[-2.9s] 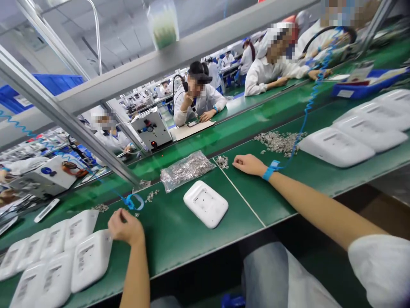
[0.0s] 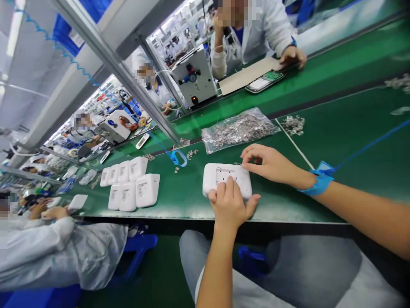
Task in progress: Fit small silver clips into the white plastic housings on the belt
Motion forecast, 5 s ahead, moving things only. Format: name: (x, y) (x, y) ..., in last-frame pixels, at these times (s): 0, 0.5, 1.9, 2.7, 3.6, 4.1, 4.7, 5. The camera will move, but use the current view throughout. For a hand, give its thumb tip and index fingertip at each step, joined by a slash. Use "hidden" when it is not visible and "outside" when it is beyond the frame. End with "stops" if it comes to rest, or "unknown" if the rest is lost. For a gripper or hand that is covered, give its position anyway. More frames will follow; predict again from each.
white plastic housing: (227, 181) (236, 182) (235, 181) (237, 183) stops
left hand: (257, 194)/(237, 181) (273, 203)/(248, 181) (268, 182)/(241, 170) (253, 187)/(239, 178) (246, 191)/(237, 178) (245, 189)/(237, 177) (181, 170)/(178, 166) (178, 169)/(180, 169)
right hand: (240, 164)/(244, 167) (239, 168)/(239, 171) (238, 170)/(233, 173) (240, 170)/(234, 174) (241, 169)/(234, 174) (242, 169)/(234, 174) (249, 160)/(250, 162) (249, 160)/(251, 162)

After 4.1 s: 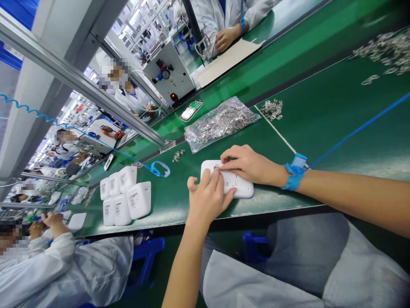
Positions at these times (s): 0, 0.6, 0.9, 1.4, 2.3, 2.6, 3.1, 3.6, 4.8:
small silver clip: hidden hidden (169, 172) (174, 173) (229, 164) (230, 165) (233, 167) (240, 175) (231, 169)
left hand: (232, 186)/(224, 175) (170, 175)/(167, 171) (168, 174)/(170, 173) (176, 173)/(176, 174) (225, 170)/(230, 167) (223, 172)/(229, 170) (226, 174)/(235, 172) (233, 180)/(237, 181) (232, 175)/(236, 176)
right hand: (227, 166)/(221, 172) (232, 156)/(234, 158) (233, 156)/(235, 157) (232, 156)/(235, 159) (234, 166)/(233, 164) (236, 164)/(238, 163) (241, 166)/(243, 166) (250, 183)/(224, 165) (235, 166)/(238, 169)

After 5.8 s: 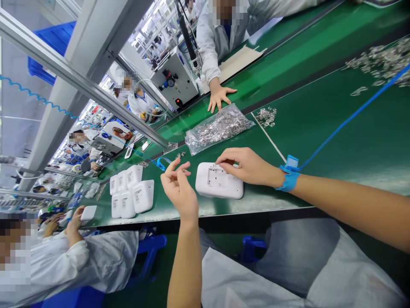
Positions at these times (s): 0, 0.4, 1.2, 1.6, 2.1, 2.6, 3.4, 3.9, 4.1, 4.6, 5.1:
white plastic housing: (220, 181) (218, 185) (216, 185) (215, 184) (214, 184) (214, 184) (215, 184) (205, 188) (186, 191) (164, 189) (155, 190)
left hand: (183, 169)/(181, 175) (213, 175)/(210, 171) (243, 196)/(223, 189) (246, 193)/(225, 186) (246, 194)/(226, 185) (246, 193)/(226, 186) (244, 195)/(234, 189) (237, 198)/(219, 192) (208, 198)/(196, 195) (165, 194)/(166, 193) (198, 170)/(197, 175)
right hand: (220, 164)/(217, 167) (219, 176)/(220, 176) (220, 172)/(224, 170) (220, 172)/(222, 171) (221, 174)/(225, 172) (223, 172)/(226, 171) (225, 173)/(228, 173) (223, 157)/(229, 153) (220, 166)/(227, 162) (220, 168)/(226, 166) (224, 160)/(225, 160)

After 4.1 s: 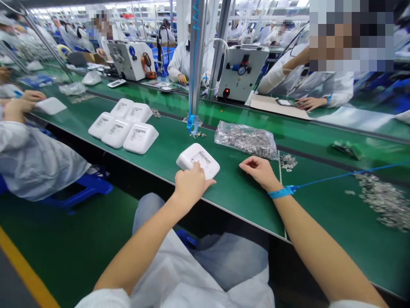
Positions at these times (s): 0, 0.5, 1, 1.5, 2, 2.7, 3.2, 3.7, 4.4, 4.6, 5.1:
white plastic housing: (198, 163) (173, 146) (164, 140) stops
white plastic housing: outside outside outside outside (352, 230) (279, 198) stops
left hand: (213, 181)/(199, 172) (170, 151)/(168, 151) (213, 155)/(208, 158) (214, 153)/(220, 152) (222, 152)/(220, 154) (219, 154)/(220, 155) stops
right hand: (238, 165)/(242, 167) (236, 167)/(237, 170) (241, 163)/(242, 164) outside (333, 208)/(326, 222) (366, 196)/(366, 192) (351, 179)/(347, 182) (306, 172)/(298, 166) (278, 181)/(278, 184) (280, 183)/(278, 186) (284, 183)/(284, 185)

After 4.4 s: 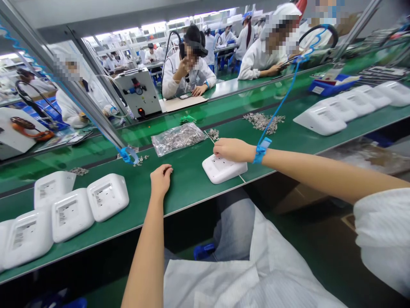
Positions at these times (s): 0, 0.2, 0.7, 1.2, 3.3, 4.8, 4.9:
white plastic housing: (224, 167) (224, 167) (224, 167) (224, 167) (240, 163) (191, 161) (192, 162)
left hand: (170, 169)/(172, 167) (170, 169)/(172, 167) (170, 169)/(172, 168) (171, 169)/(172, 168) (228, 161)/(233, 162) (194, 157)/(190, 158) (191, 156)/(188, 156)

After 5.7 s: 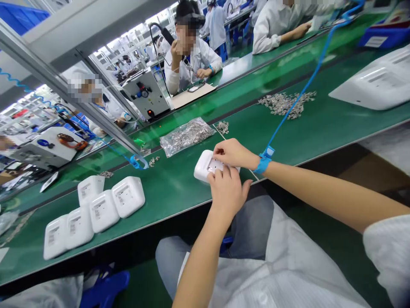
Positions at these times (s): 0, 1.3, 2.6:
white plastic housing: (215, 168) (215, 169) (173, 188)
left hand: (247, 180)/(232, 172) (250, 179)/(233, 171) (199, 185)/(192, 189)
right hand: (216, 155)/(215, 157) (220, 158)/(222, 157) (149, 173)/(147, 168)

